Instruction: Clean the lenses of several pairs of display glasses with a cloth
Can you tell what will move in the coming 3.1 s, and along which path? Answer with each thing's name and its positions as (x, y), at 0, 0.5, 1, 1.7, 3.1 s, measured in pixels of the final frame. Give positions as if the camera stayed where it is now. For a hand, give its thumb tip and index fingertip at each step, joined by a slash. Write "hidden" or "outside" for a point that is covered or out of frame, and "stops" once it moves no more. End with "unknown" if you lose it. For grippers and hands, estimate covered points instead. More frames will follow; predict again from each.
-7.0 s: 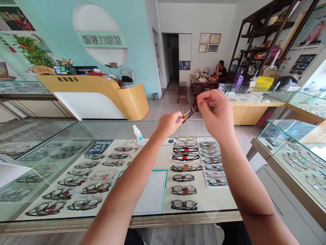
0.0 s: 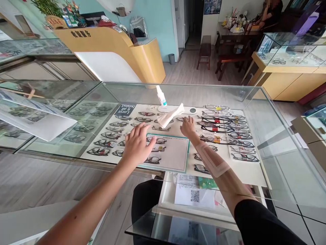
thin-framed glasses with yellow tag: (218, 108) (218, 108) (218, 108) (218, 108) (188, 174)
left hand: (153, 136)/(151, 126) (153, 136)/(151, 126) (155, 134)/(151, 124) (159, 130)/(151, 119) (160, 130)/(152, 119)
right hand: (181, 125)/(183, 120) (181, 123)/(183, 118) (171, 128)/(172, 122) (205, 183)/(207, 187) (199, 185)/(199, 188)

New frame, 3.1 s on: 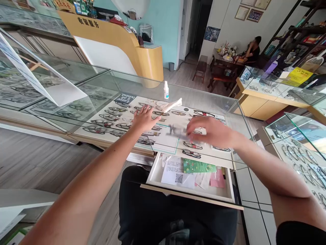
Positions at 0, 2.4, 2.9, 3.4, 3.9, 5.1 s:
thin-framed glasses with yellow tag: (182, 132) (176, 118) (175, 122) stops
right hand: (189, 135)/(188, 139) (177, 121)/(176, 122) (175, 125)/(174, 124) (172, 123)/(175, 122) (172, 122)/(175, 120) unknown

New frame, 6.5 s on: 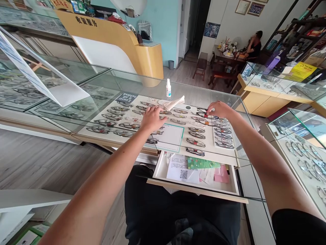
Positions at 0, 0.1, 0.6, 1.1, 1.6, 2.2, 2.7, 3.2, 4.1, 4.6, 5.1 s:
two black-framed glasses with red tags: (206, 113) (206, 112) (207, 112) (205, 110) (186, 169) (175, 136) (172, 133) stops
right hand: (208, 113)/(207, 114) (208, 112)/(207, 114) (209, 112)/(207, 115) (206, 111)/(204, 114) (191, 168)/(191, 172) (177, 139)/(176, 140) (174, 137)/(173, 136) (173, 135)/(173, 135) (170, 135)/(172, 134) (182, 130)/(181, 130) (173, 134)/(172, 136)

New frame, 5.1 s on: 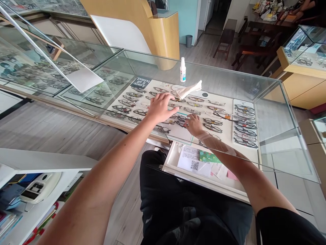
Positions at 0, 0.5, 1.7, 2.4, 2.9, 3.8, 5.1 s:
dark-framed glasses with orange tag: (227, 116) (227, 116) (227, 116) (227, 116) (227, 116) (193, 170) (178, 138)
right hand: (186, 123)/(184, 125) (185, 124)/(184, 126) (184, 125)/(183, 127) (185, 124)/(185, 125) (181, 174)/(188, 180) (198, 166)/(200, 169) (179, 139)/(181, 137)

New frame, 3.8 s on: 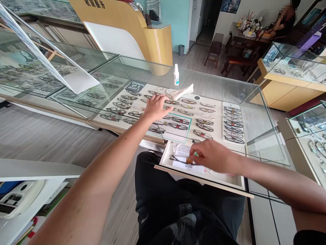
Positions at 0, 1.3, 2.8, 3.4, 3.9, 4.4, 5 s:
dark-framed glasses with orange tag: (186, 162) (172, 138) stops
clear glass display case door: (204, 178) (204, 178) (205, 147) (199, 148) stops
white acrylic sign stand: (51, 56) (51, 56) (51, 56) (51, 56) (51, 56) (51, 56) (40, 54)
left hand: (172, 108)/(170, 101) (172, 109)/(170, 102) (186, 194)/(185, 185) (174, 191)/(175, 183) unknown
right hand: (191, 157)/(193, 161) (173, 138)/(176, 137) (212, 146)/(215, 125) (211, 148)/(218, 127) (212, 149)/(219, 128) (217, 146)/(228, 130) (218, 143)/(230, 129)

